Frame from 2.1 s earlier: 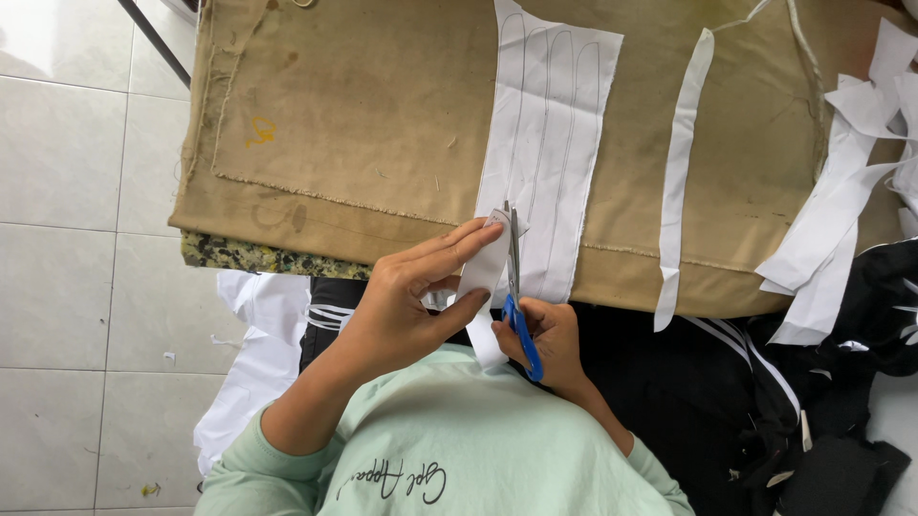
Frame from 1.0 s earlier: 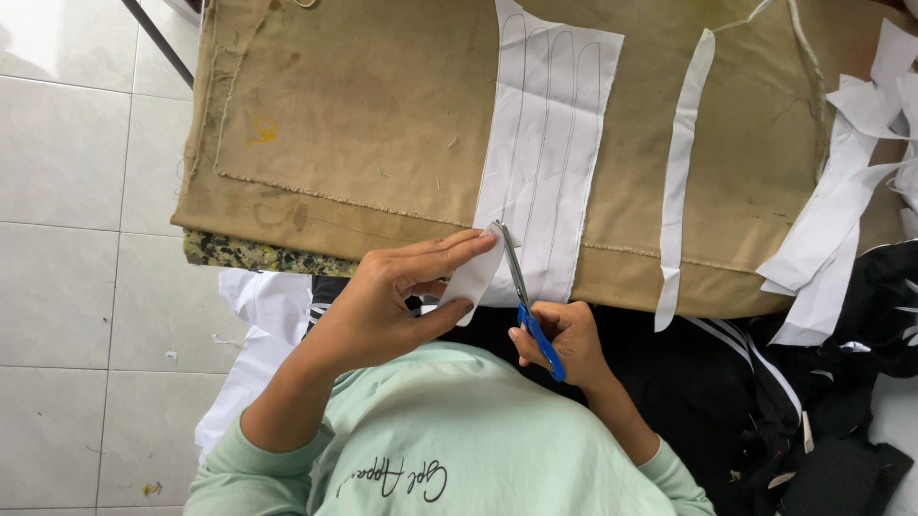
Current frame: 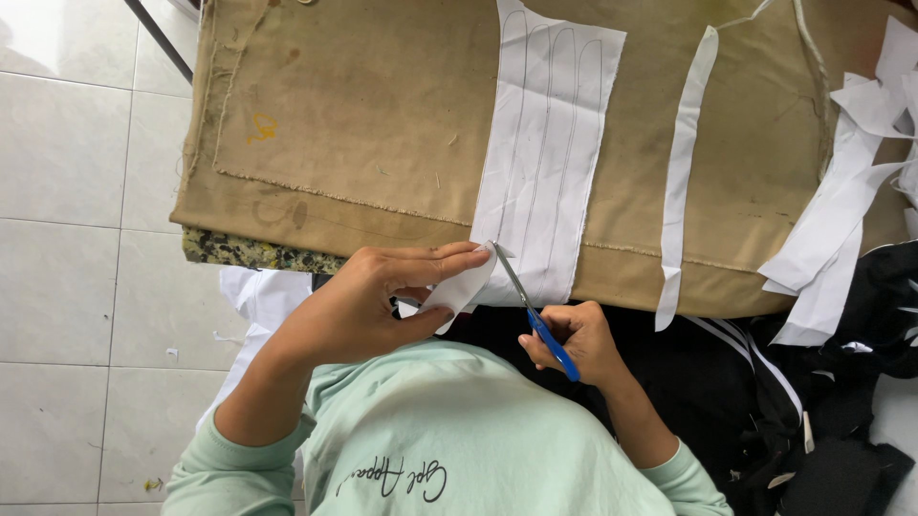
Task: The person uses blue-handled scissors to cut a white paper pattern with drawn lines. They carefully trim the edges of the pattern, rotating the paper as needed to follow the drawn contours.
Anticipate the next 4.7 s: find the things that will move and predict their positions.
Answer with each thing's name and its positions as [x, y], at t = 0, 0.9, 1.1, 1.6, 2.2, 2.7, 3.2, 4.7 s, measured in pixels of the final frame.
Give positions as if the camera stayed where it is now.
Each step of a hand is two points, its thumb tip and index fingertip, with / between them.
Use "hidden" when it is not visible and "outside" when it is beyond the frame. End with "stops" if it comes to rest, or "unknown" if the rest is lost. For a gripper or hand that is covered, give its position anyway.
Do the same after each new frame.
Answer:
blue-handled scissors: [529, 308] [532, 315] [531, 315] [570, 291] [846, 288] [758, 55] [678, 171] outside
white pattern sheet with drawn lines: [546, 152] [546, 152] [546, 152] [546, 152] [546, 152] [546, 152] [546, 152] [478, 104]
narrow white cut strip: [458, 291] [447, 303] [446, 304] [470, 329] [703, 338] [695, 167] [676, 169] [676, 169]
left hand: [447, 314]/[486, 256] [433, 328]/[479, 272] [432, 331]/[477, 276] [447, 358]/[497, 303] [486, 279]/[492, 243] [454, 317]/[419, 322] [426, 314]/[431, 311] [449, 212]/[434, 168]
right hand: [517, 339]/[540, 354] [522, 344]/[550, 353] [524, 341]/[550, 352] [533, 353]/[536, 323] [727, 348]/[751, 302] [705, 69]/[744, 75] [630, 181]/[658, 186] outside

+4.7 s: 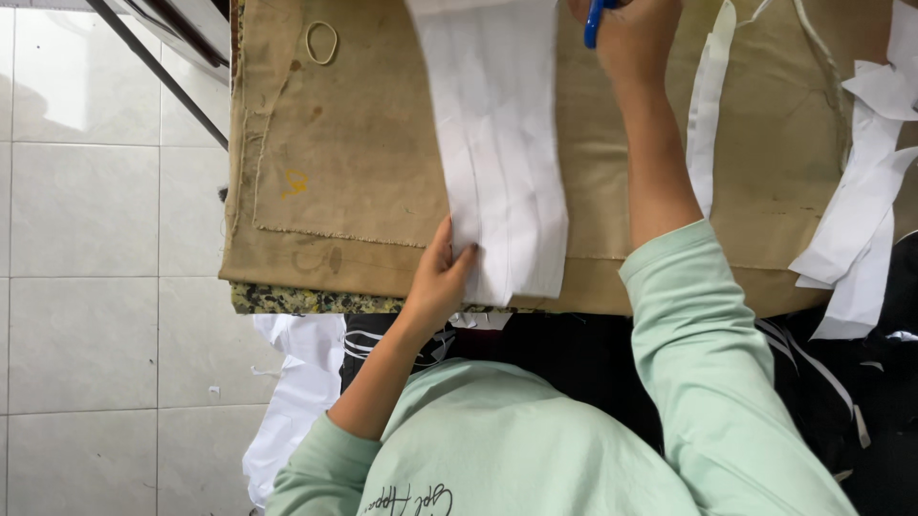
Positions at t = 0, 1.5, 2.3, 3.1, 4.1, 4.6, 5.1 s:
blue-handled scissors: [595, 17] [590, 350] [584, 346] [583, 344] [580, 345] [575, 346] [569, 345]
white pattern sheet with drawn lines: [496, 143] [527, 151] [527, 165] [526, 165] [528, 167] [525, 166] [518, 165]
left hand: [477, 246]/[458, 204] [544, 240]/[561, 227] [552, 243]/[573, 244] [552, 243]/[572, 245] [548, 244]/[570, 247] [543, 247]/[563, 248] [530, 242]/[544, 228]
right hand: [573, 26]/[607, 31] [575, 390]/[588, 395] [566, 382]/[578, 390] [564, 382]/[577, 389] [561, 374]/[577, 394] [556, 374]/[577, 398] [551, 377]/[574, 398]

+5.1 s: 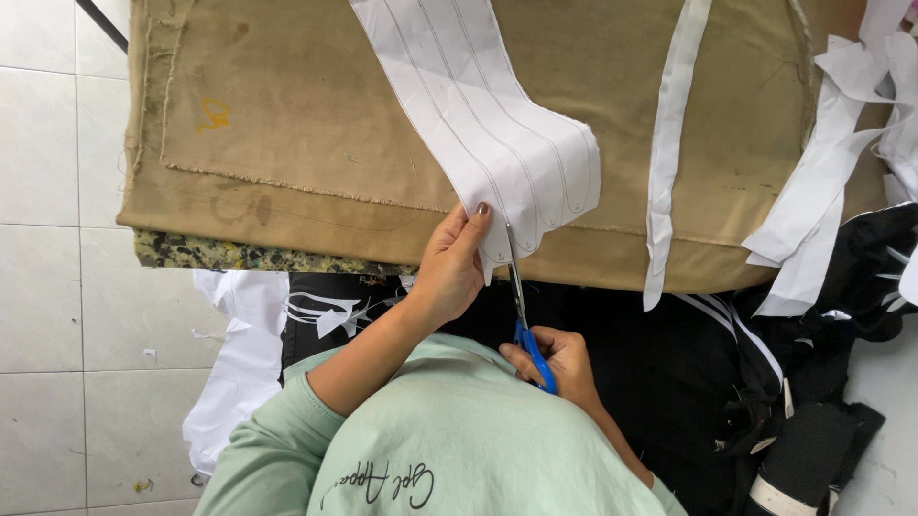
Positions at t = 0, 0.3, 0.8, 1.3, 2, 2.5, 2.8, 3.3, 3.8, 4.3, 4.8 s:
blue-handled scissors: [521, 315] [521, 312] [518, 310] [515, 308] [511, 305] [511, 303] [509, 304] [503, 303] [504, 297] stops
white pattern sheet with drawn lines: [473, 109] [471, 111] [471, 112] [469, 115] [472, 119] [471, 119] [471, 119] [470, 125] [471, 132] stops
left hand: [483, 200]/[500, 186] [489, 209]/[504, 194] [492, 213]/[509, 202] [482, 210]/[499, 195] [485, 213]/[497, 194] [483, 220]/[495, 197] [483, 219]/[493, 195] [467, 203]/[472, 175] [476, 216]/[483, 189] [478, 218]/[486, 191] [460, 198]/[468, 171]
right hand: [499, 347]/[522, 370] [499, 347]/[519, 363] [496, 342]/[514, 362] [496, 343]/[515, 366] [490, 340]/[509, 354] [488, 337]/[506, 355] [488, 336]/[507, 357] [484, 341]/[506, 361] [485, 336]/[504, 351] stops

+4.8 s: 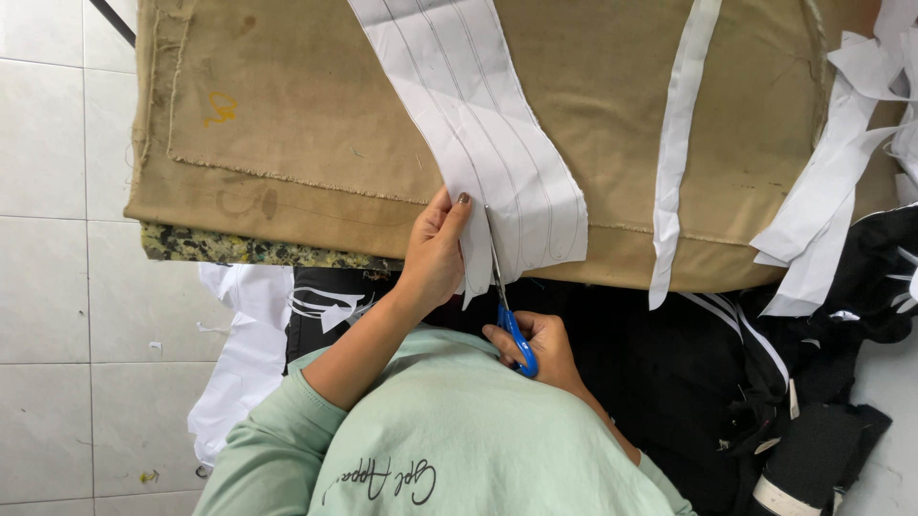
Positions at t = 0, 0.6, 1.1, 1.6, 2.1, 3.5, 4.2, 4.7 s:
white pattern sheet with drawn lines: [479, 129] [479, 132] [477, 132] [477, 135] [478, 137] [472, 142] stops
left hand: [465, 194]/[473, 168] [473, 206]/[479, 177] [469, 208]/[474, 180] [471, 215]/[476, 185] [473, 216]/[478, 185] [460, 210]/[463, 178] [462, 223]/[468, 192] [466, 225]/[473, 194]

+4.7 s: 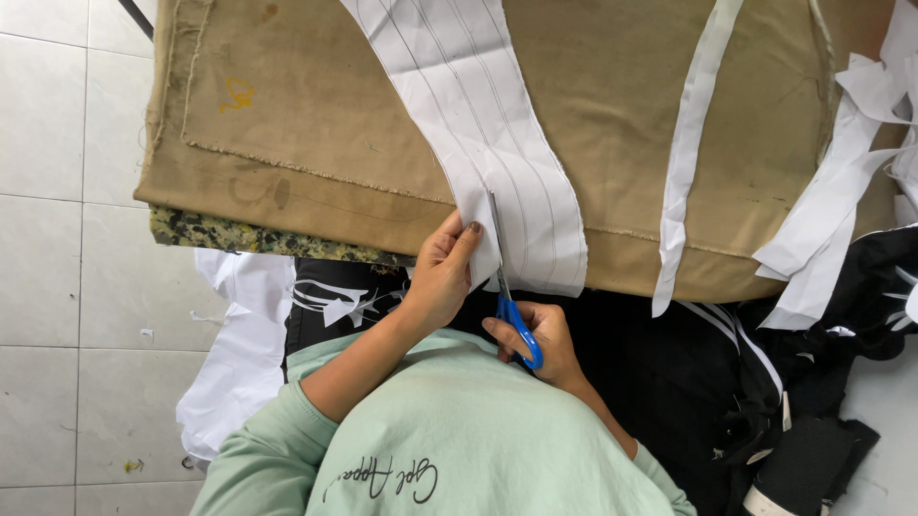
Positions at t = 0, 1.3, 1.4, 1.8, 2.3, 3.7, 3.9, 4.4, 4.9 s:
left hand: [480, 223]/[488, 193] [454, 194]/[455, 164] [454, 193]/[455, 163] [455, 196]/[458, 166] [457, 202]/[458, 171] [449, 189]/[448, 156] [451, 188]/[449, 157] [449, 189]/[447, 158] [456, 199]/[453, 165]

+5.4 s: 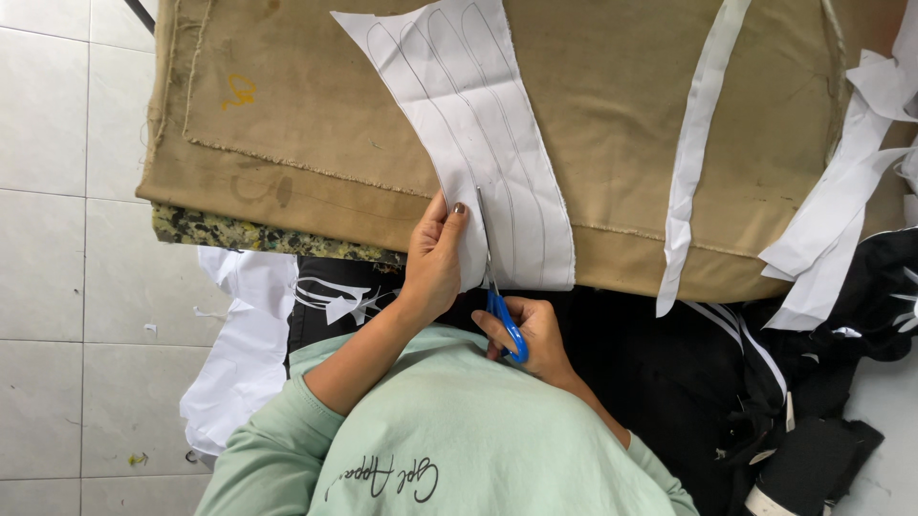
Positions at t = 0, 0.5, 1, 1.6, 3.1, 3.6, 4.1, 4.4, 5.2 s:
left hand: [459, 201]/[460, 167] [449, 182]/[444, 148] [450, 186]/[449, 155] [454, 195]/[450, 162] [441, 177]/[437, 142] [440, 179]/[435, 146] [446, 186]/[443, 152] [450, 190]/[449, 157] [443, 162]/[430, 125]

